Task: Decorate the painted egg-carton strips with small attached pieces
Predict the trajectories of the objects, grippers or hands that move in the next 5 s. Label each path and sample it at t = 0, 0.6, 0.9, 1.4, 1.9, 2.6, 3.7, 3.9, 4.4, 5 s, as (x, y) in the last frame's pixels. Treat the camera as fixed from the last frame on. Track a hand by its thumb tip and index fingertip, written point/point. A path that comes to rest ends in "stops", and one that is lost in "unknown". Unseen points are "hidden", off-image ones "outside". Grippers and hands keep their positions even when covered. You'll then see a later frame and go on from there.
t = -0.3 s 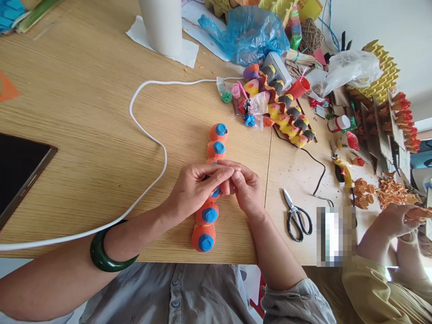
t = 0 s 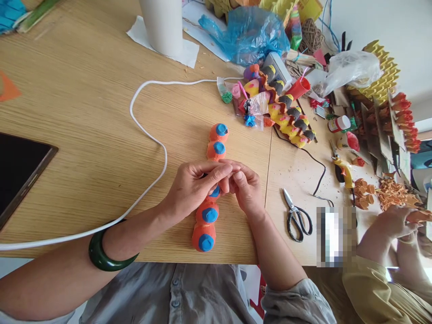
left hand: (235, 166)/(227, 189) (233, 166)/(237, 176) (232, 164)/(230, 185) (233, 159)/(233, 177) (228, 154)/(229, 178) (214, 148)/(222, 163) (236, 174)/(235, 166) (233, 172)/(232, 173) (228, 165)/(231, 158) (222, 160)/(227, 158)
right hand: (234, 169)/(217, 164) (227, 173)/(220, 165) (233, 175)/(221, 164) (235, 175)/(232, 161) (243, 166)/(235, 179) (241, 161)/(236, 176) (237, 162)/(234, 182) (236, 163)/(231, 185) (235, 163)/(229, 170) (236, 163)/(231, 172)

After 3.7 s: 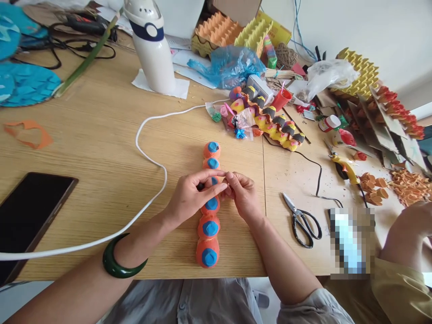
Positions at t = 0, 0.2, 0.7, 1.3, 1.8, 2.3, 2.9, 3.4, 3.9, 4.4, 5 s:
left hand: (226, 183)/(227, 176) (224, 181)/(224, 183) (218, 175)/(222, 169) (213, 172)/(219, 169) (218, 176)/(221, 171) (220, 177)/(221, 179) (218, 174)/(221, 175) (215, 171)/(220, 170) (218, 175)/(220, 174) (219, 174)/(217, 176) (214, 169)/(215, 180)
right hand: (226, 171)/(227, 191) (225, 173)/(225, 194) (225, 173)/(222, 180) (225, 172)/(224, 181) (226, 173)/(223, 181) (227, 170)/(222, 187) (224, 173)/(221, 182) stops

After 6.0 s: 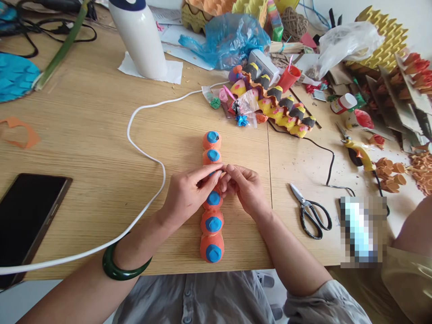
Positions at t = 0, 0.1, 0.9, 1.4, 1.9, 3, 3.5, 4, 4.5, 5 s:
right hand: (225, 164)/(224, 183) (222, 167)/(221, 182) (228, 164)/(226, 178) (225, 165)/(223, 179) (230, 162)/(228, 175) (228, 163)/(226, 180) (226, 163)/(227, 183) (227, 163)/(226, 176) (225, 164)/(225, 178) (226, 163)/(227, 182)

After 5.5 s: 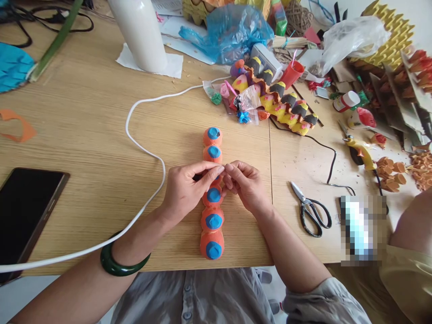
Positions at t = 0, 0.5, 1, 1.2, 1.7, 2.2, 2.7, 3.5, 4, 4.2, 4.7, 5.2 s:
left hand: (220, 167)/(224, 169) (219, 166)/(221, 169) (218, 162)/(222, 167) (219, 160)/(223, 162) (219, 165)/(219, 175) (222, 165)/(226, 167) (220, 162)/(225, 164) (220, 162)/(223, 167) (221, 165)/(224, 168) (221, 166)/(225, 172) (221, 165)/(217, 185) (218, 162)/(223, 171)
right hand: (228, 161)/(224, 176) (235, 155)/(224, 174) (226, 163)/(225, 171) (227, 162)/(226, 171) (223, 164)/(224, 175) (225, 163)/(223, 174) (224, 164)/(224, 167) (223, 164)/(224, 170) (222, 166)/(225, 169) (223, 170)/(223, 170) (224, 171)/(221, 170) (229, 162)/(227, 162)

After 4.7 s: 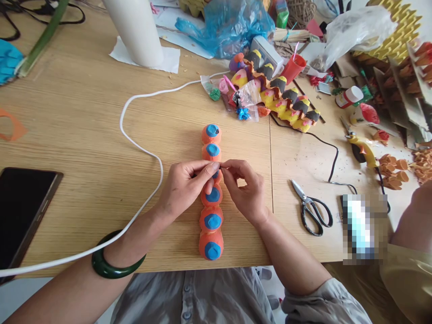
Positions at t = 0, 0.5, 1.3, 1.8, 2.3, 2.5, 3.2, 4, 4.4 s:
left hand: (219, 163)/(215, 184) (217, 160)/(221, 170) (217, 159)/(221, 171) (220, 163)/(221, 171) (215, 158)/(220, 171) (217, 161)/(221, 162) (218, 161)/(224, 163) (219, 165)/(222, 171) (219, 165)/(221, 168)
right hand: (223, 169)/(220, 169) (227, 160)/(225, 160) (220, 164)/(221, 171) stops

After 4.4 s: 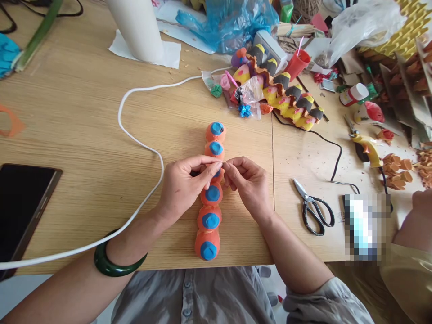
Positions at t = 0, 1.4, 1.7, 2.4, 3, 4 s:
small black clay piece: (223, 163) (207, 141) (212, 131) stops
left hand: (221, 163)/(222, 166) (209, 141)/(206, 146) (211, 133)/(211, 137) (212, 130)/(212, 134) (213, 129)/(213, 132) (212, 134)/(216, 120)
right hand: (221, 162)/(224, 170) (231, 151)/(226, 160) (233, 152)/(226, 161) (230, 154)/(224, 162) (225, 162)/(220, 144) (223, 162)/(213, 149)

